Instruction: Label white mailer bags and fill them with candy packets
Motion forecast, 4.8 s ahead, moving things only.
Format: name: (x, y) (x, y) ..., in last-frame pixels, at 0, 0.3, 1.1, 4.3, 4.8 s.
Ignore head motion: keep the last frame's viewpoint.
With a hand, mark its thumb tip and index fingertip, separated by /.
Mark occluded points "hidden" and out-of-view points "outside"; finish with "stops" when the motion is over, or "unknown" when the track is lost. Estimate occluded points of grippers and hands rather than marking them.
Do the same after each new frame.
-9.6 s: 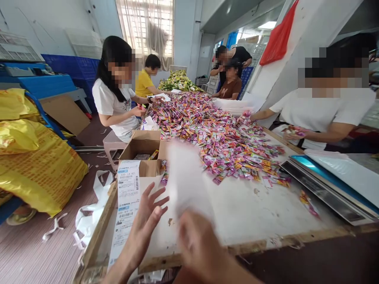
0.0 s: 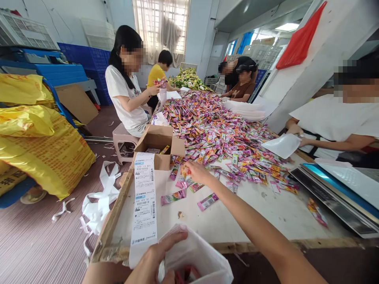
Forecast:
white bubble mailer bag: hidden hidden (200, 273) hidden (198, 254)
orange and pink candy packets: (185, 170) (188, 172) (193, 283) hidden hidden
green candy packets: hidden hidden hidden (225, 156) (235, 176)
right hand: (195, 174)/(187, 168) (189, 176)/(188, 175) outside/(182, 274) (223, 158)/(226, 158) (230, 188)/(228, 187)

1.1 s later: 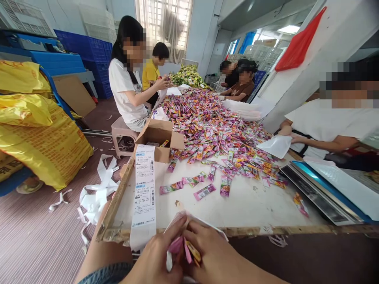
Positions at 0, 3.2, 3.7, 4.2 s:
white bubble mailer bag: (194, 243) hidden (193, 229) (182, 236)
green candy packets: hidden (221, 151) (229, 163) hidden
right hand: (185, 257)/(179, 243) (219, 152)/(221, 153) (224, 174)/(222, 174) (175, 258)/(163, 246)

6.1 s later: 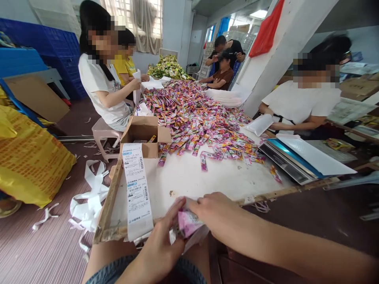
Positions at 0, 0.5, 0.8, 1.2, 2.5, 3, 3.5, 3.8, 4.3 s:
white bubble mailer bag: (189, 230) (182, 238) (202, 198) (173, 208) (160, 205) (157, 209) (170, 252) (158, 264) (158, 228)
strip of purple candy packets: (188, 222) (201, 202) (212, 184) hidden hidden hidden (180, 230) (170, 251) (168, 224)
white adhesive liner strip: hidden hidden hidden hidden hidden (173, 223) (229, 254) hidden hidden
left hand: (180, 235)/(185, 205) (176, 247)/(185, 204) (205, 167)/(224, 161) (166, 224)/(159, 240) (160, 237)/(161, 254) (158, 227)/(152, 249) (137, 215)/(117, 231) (126, 219)/(99, 243) (127, 217)/(126, 218)

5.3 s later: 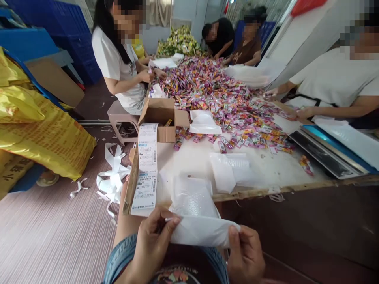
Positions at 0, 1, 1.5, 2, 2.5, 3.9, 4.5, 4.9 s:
white bubble mailer bag: (197, 213) (196, 213) (191, 181) stops
strip of shipping labels: (146, 168) (146, 168) (147, 171) (143, 171) (136, 170) (160, 178) (160, 169) (150, 167)
white bubble mailer bag: (204, 122) (204, 122) (204, 122) (204, 122) (204, 122) (204, 122) (202, 122) (198, 151)
printed shipping label: hidden hidden hidden (133, 194) (164, 153) (250, 161) (251, 166) (251, 166)
left hand: (174, 217)/(172, 224) (177, 212)/(179, 214) (147, 165)/(134, 156) (139, 160)/(137, 161) (124, 165)/(119, 167) (156, 171)/(158, 167) (161, 178)/(164, 174) (147, 171)/(141, 156)
right hand: (232, 231)/(232, 231) (214, 233)/(211, 230) (173, 206)/(170, 209) (154, 186)/(150, 171) (188, 154)/(190, 156) (238, 153)/(240, 151) (211, 129)/(210, 126) (204, 165)/(206, 165)

